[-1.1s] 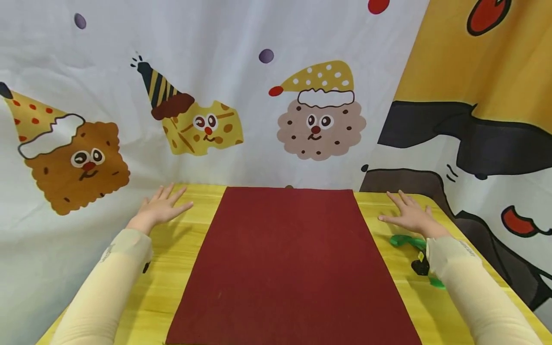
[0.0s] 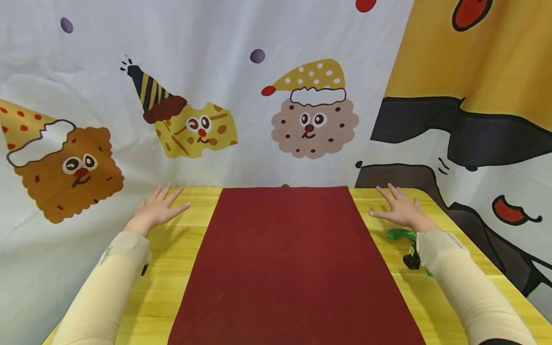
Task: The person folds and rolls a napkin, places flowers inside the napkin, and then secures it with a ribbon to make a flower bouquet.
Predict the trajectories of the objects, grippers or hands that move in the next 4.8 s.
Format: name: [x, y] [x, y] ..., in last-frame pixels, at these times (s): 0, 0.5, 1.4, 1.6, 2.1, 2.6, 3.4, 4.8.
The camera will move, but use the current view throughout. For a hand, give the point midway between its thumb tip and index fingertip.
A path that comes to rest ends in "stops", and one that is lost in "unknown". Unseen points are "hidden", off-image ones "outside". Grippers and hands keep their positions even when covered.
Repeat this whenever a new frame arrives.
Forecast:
right hand: [377, 200] [379, 200] [375, 198] [373, 200] [354, 221] [331, 261] [334, 327] outside

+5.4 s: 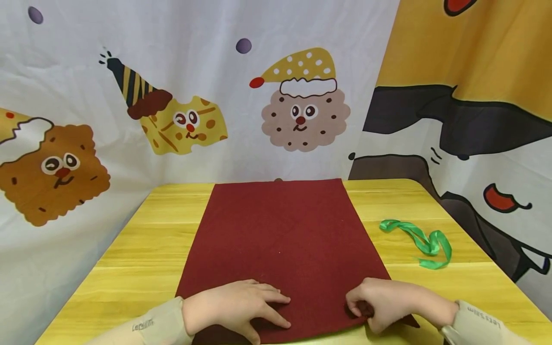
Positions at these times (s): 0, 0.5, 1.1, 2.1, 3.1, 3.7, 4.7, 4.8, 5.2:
left hand: [275, 340] [279, 339] [279, 337] [278, 329] [274, 315] [272, 313] [267, 307] [266, 306] [263, 301]
right hand: [373, 322] [384, 302] [382, 266] [375, 241] [366, 219] [362, 215] [349, 201] [347, 199] [338, 192]

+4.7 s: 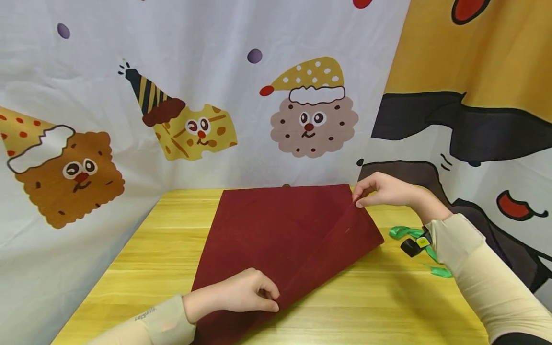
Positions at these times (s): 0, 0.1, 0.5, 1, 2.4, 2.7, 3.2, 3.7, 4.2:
dark red cloth napkin: [287, 252] [287, 252] [285, 251] [284, 249] [277, 244] [275, 243] [272, 240] [268, 239] [265, 238]
left hand: [277, 311] [276, 310] [273, 305] [268, 295] [252, 274] [247, 268] [243, 262] [237, 259] [234, 256]
right hand: [359, 206] [356, 204] [348, 196] [335, 187] [309, 166] [302, 162] [292, 157] [282, 154] [276, 152]

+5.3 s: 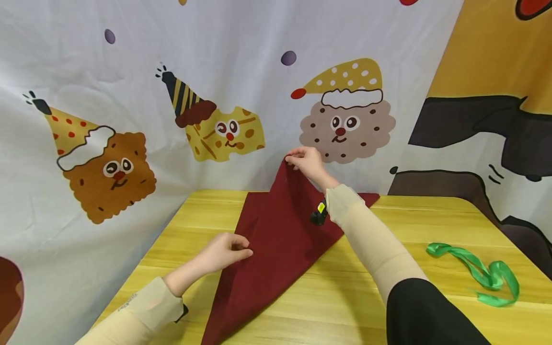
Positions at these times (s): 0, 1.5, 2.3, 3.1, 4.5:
dark red cloth napkin: [281, 241] [276, 239] [276, 240] [273, 238] [265, 235]
left hand: [251, 256] [237, 246] [233, 255] stops
right hand: [288, 157] [274, 164] [268, 177] [268, 188] [255, 195]

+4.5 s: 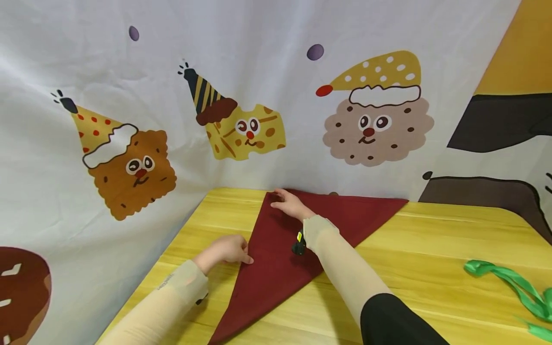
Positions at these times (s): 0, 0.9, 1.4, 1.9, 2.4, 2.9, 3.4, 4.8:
dark red cloth napkin: [286, 247] [287, 246] [288, 248] [300, 248] [300, 248] [300, 248] [306, 261] [302, 260]
left hand: [248, 261] [248, 261] [248, 261] [249, 262] [243, 277] [230, 318] [222, 344] [223, 331]
right hand: [274, 196] [272, 202] [272, 204] [272, 214] [272, 260] [255, 318] [247, 339] [251, 327]

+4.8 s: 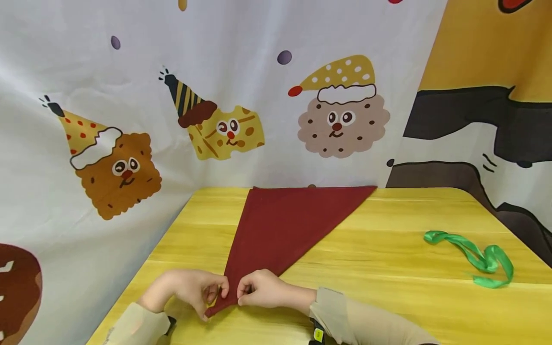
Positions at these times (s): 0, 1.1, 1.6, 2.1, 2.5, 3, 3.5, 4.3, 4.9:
dark red cloth napkin: [278, 229] [275, 223] [274, 223] [276, 223] [277, 223] [277, 222] [277, 220] stops
left hand: [213, 310] [234, 283] [239, 289] [233, 287] [235, 290] [235, 291] [234, 291] [242, 276] [255, 264]
right hand: [239, 305] [252, 280] [247, 292] [251, 292] [253, 291] [255, 287] [257, 286] [254, 291] [259, 279]

